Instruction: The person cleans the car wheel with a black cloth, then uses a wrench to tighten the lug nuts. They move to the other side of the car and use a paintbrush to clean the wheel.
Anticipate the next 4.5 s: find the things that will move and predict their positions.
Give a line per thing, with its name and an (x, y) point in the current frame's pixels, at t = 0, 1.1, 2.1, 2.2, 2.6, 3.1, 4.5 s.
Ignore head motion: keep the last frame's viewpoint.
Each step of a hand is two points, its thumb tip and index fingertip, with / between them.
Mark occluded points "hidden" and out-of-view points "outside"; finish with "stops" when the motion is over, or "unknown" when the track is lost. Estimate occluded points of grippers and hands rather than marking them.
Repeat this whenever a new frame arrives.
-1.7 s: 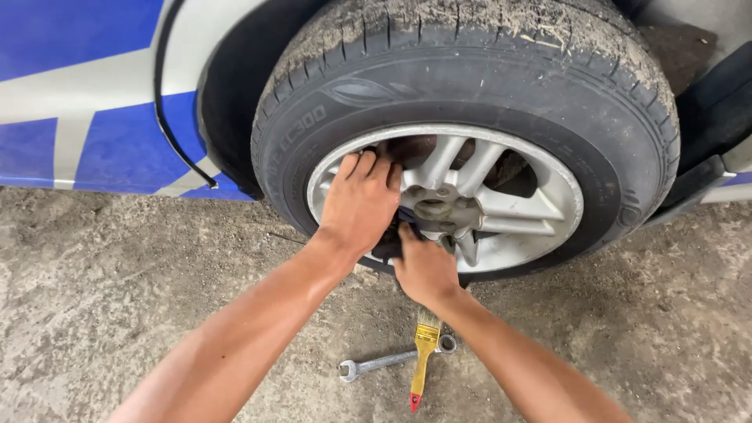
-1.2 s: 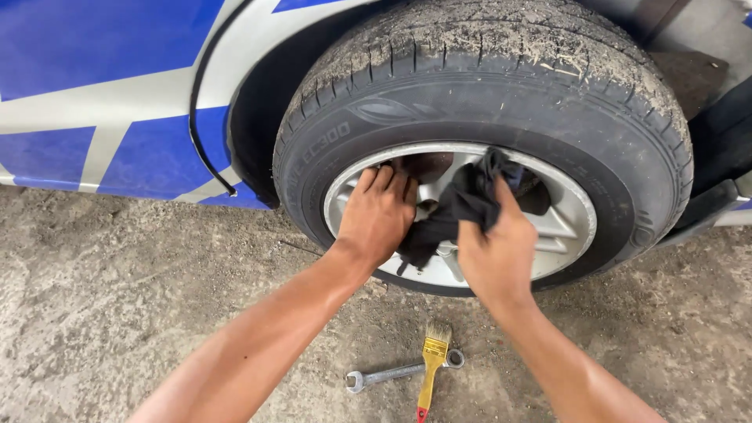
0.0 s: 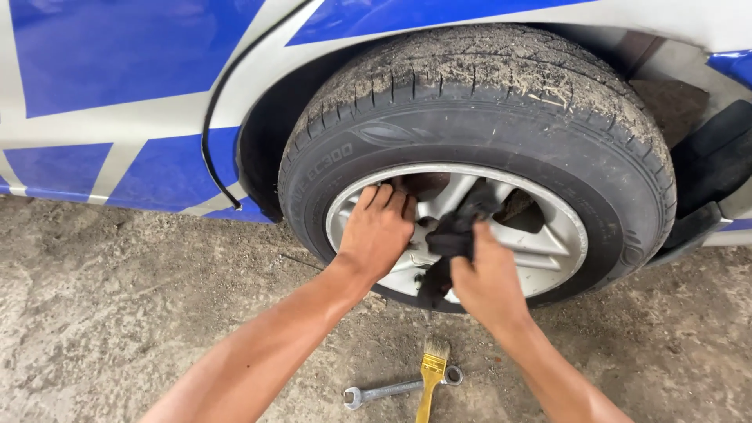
black cloth: (454, 239) (467, 233) (463, 249) (466, 239) (462, 247) (469, 252) (520, 226)
left hand: (401, 215)/(404, 209) (394, 218)/(400, 209) (396, 215)/(401, 208) (395, 214)/(402, 207) (393, 214)/(403, 207) (395, 215)/(401, 208) (392, 231)/(396, 208)
right hand: (446, 266)/(444, 241) (491, 261)/(493, 227) (488, 236)/(483, 215) (480, 239)/(491, 212) (468, 241)/(479, 242) (473, 252)/(485, 217) (525, 223)/(539, 198)

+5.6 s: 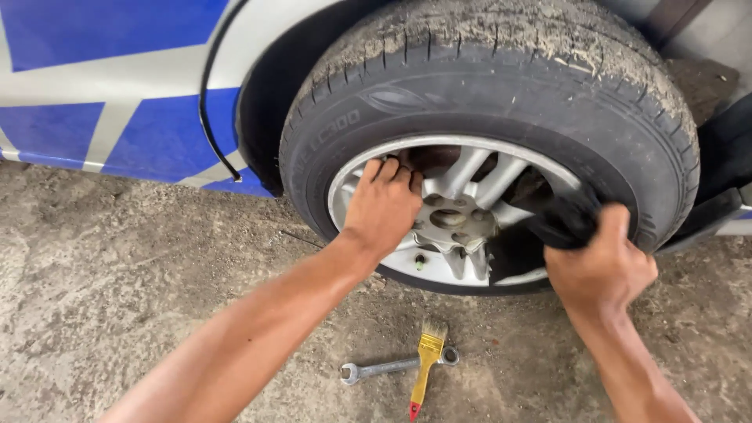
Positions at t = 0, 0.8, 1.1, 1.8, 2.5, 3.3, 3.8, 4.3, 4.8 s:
black cloth: (550, 229) (534, 287) (468, 261) (479, 277) (534, 273) (522, 279) (522, 276) (509, 290) (484, 260)
left hand: (391, 207)/(405, 184) (395, 201)/(406, 187) (404, 192)/(409, 185) stops
right hand: (558, 209)/(594, 227) (552, 299)/(560, 270) (497, 266)/(493, 257) (504, 283)/(502, 248) (557, 296)/(555, 247) (527, 301)/(540, 246) (544, 283)/(556, 238) (529, 288)/(535, 255) (524, 280)/(527, 256)

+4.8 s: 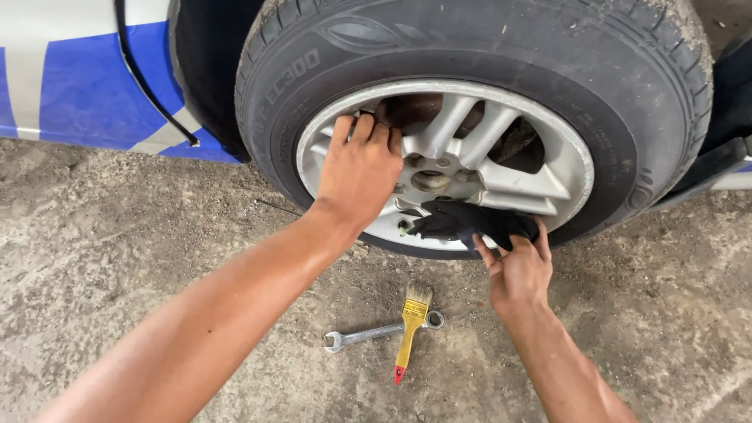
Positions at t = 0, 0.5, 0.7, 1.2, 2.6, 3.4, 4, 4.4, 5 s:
black cloth: (472, 223) (489, 238) (498, 232) (496, 233) (423, 252) (428, 268) (423, 261) (432, 261) (437, 278)
right hand: (514, 243)/(518, 217) (510, 257)/(528, 225) (516, 250)/(527, 220) (508, 255)/(520, 223) (447, 256)/(458, 234) (441, 278)/(447, 240) (440, 264)/(446, 227) (450, 262)/(437, 239) (461, 260)/(452, 231)

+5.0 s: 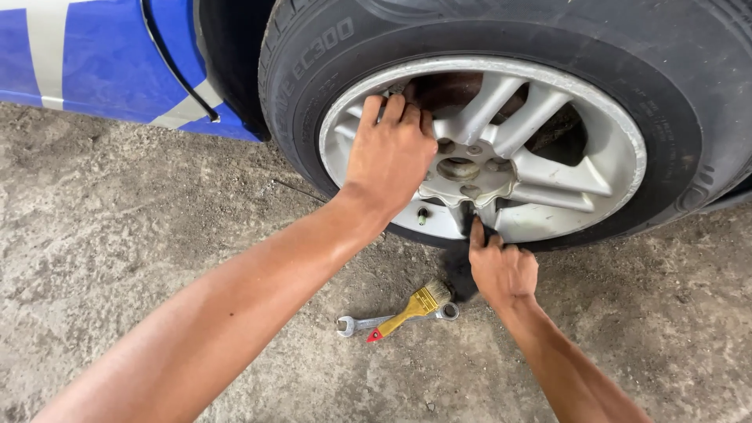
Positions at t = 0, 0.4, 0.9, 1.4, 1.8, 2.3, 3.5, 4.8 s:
black cloth: (459, 268) (452, 260) (438, 238) (439, 240) (442, 247) (464, 240) (438, 255) hidden
left hand: (406, 133)/(415, 124) (408, 135)/(418, 125) (411, 135)/(418, 126) (409, 136)/(415, 127) (412, 136)/(418, 127) (411, 129)/(417, 124) (402, 139)/(406, 144) (398, 148)/(396, 159)
right hand: (486, 251)/(479, 220) (460, 252)/(470, 233) (452, 254)/(479, 221) (458, 233)/(464, 233) (463, 243)/(468, 253) (469, 248)/(482, 237) (445, 258)/(447, 248) (377, 235)/(384, 244)

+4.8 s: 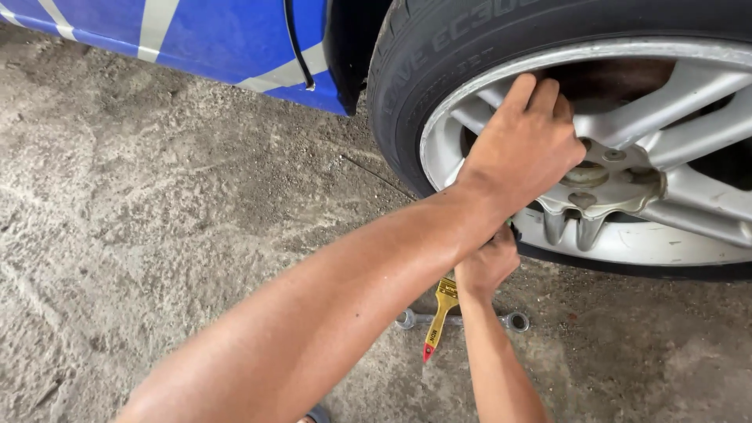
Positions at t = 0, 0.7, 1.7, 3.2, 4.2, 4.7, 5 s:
black cloth: hidden (469, 254) (527, 217) hidden hidden (426, 235) (410, 204)
left hand: (529, 141)/(524, 154) (536, 131)/(529, 152) (532, 137)/(523, 150) (527, 134)/(529, 150) (522, 135)/(520, 138) (516, 133)/(533, 122) (419, 149)/(422, 152)
right hand: (468, 232)/(475, 243) (495, 213)/(515, 196) (518, 210)/(537, 189) (489, 186)/(517, 166) (480, 199)/(485, 178) (450, 200)/(452, 175) (434, 171)/(450, 151)

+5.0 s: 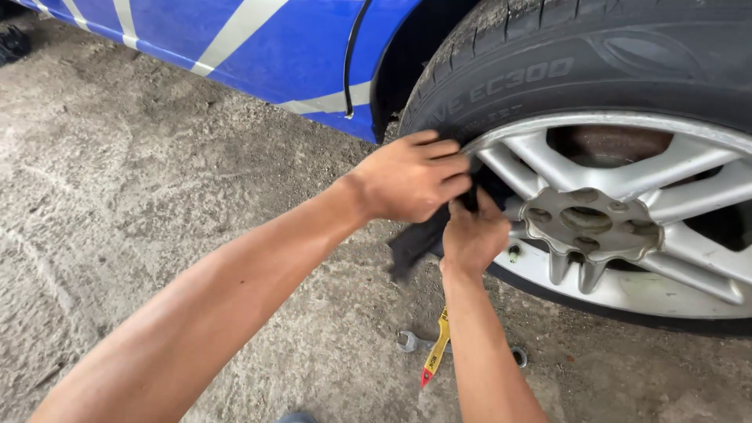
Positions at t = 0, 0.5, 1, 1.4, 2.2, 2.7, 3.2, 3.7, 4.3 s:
black cloth: (430, 229) (446, 184) (492, 239) (503, 217) (461, 202) (551, 195) (529, 184) (515, 184) (528, 187)
left hand: (453, 180)/(454, 184) (408, 173)/(410, 177) (423, 199)/(435, 185) (412, 198)/(435, 196) (372, 209)/(382, 207) (395, 205)/(401, 207) (386, 218)/(391, 217) (380, 222)/(382, 220) (389, 225)/(384, 223)
right hand: (455, 202)/(472, 185) (459, 183)/(480, 176) (544, 242)/(572, 222) (505, 211)/(543, 199) (508, 199)/(509, 199) (530, 197)/(563, 190) (488, 201)/(499, 164) (467, 201)/(479, 158) (495, 195)/(496, 169)

